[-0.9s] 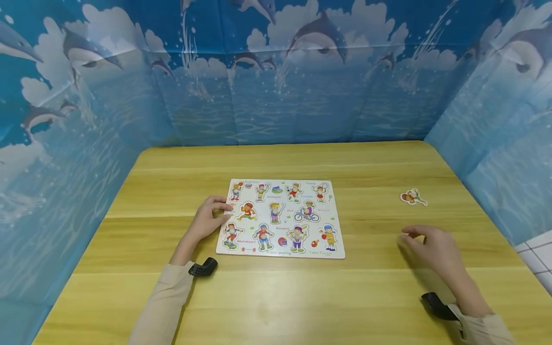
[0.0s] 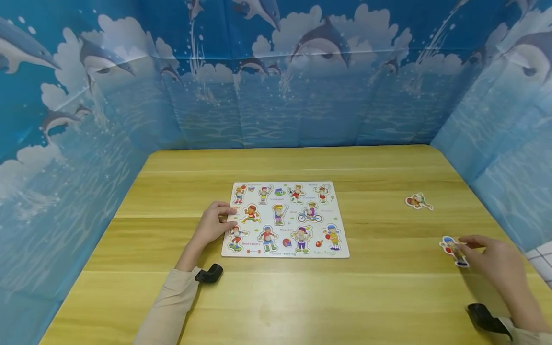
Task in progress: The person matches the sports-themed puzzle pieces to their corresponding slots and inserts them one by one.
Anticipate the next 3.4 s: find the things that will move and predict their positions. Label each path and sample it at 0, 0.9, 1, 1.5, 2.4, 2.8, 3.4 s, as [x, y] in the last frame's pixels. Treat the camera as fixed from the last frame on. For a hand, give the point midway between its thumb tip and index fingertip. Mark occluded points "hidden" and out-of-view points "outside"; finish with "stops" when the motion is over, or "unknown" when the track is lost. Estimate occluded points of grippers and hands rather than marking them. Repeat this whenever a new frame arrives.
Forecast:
table tennis player puzzle piece: [455, 251] [453, 250] [453, 250] [450, 249] [422, 244] [404, 241] [373, 231]
right hand: [466, 242] [459, 246] [459, 247] [458, 246] [429, 242] [410, 239] [380, 231]

